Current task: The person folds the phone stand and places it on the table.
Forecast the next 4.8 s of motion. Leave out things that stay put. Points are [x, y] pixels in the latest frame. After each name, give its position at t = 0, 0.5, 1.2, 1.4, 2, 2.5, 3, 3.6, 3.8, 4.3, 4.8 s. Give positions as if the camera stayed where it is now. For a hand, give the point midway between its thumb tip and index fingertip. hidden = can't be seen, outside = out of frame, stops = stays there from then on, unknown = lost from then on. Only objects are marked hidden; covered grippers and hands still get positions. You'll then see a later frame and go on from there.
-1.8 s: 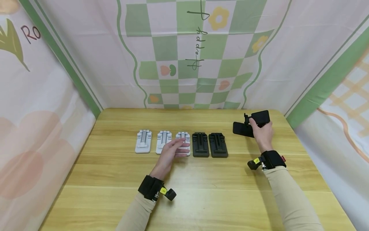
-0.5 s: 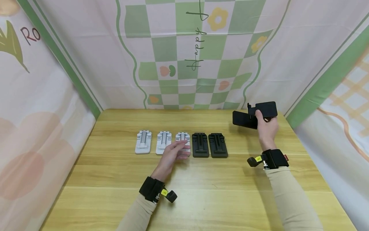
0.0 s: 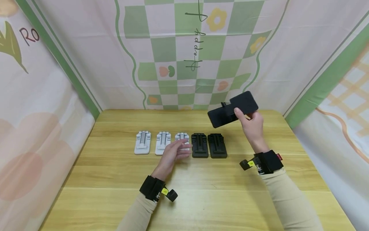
black folding phone stand: [233, 110] [208, 128] [198, 143] [198, 143] [198, 144] [198, 144] [197, 145] stops
left hand: [191, 140] [191, 138] [197, 145] [197, 145] [198, 146] [198, 147] stops
right hand: [244, 108] [220, 124] [207, 140] [206, 140] [203, 139] [202, 140] [203, 140] [201, 139] stops

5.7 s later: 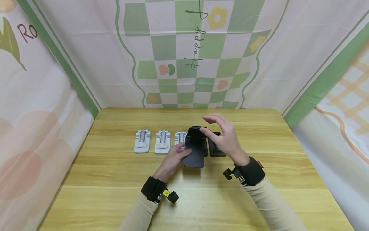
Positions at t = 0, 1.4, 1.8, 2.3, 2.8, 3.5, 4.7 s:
left hand: [198, 146] [196, 147] [197, 147] [196, 147] [193, 144] [192, 144] [191, 142]
right hand: [208, 124] [197, 137] [198, 139] [198, 144] [194, 154] [193, 157] [206, 137]

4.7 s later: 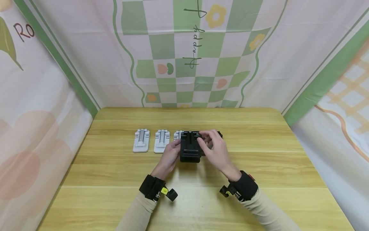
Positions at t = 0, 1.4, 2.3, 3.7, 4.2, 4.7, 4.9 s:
black folding phone stand: [190, 146] [190, 145] [190, 145] [191, 147] [191, 147] [201, 141] [214, 137]
right hand: [205, 137] [205, 138] [205, 138] [205, 141] [204, 141] [216, 135] [228, 131]

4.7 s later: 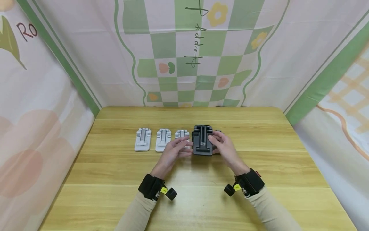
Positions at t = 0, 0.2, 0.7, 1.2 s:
black folding phone stand: [202, 141] [215, 137] [234, 136] [236, 140]
right hand: [217, 134] [229, 130] [248, 130] [250, 134]

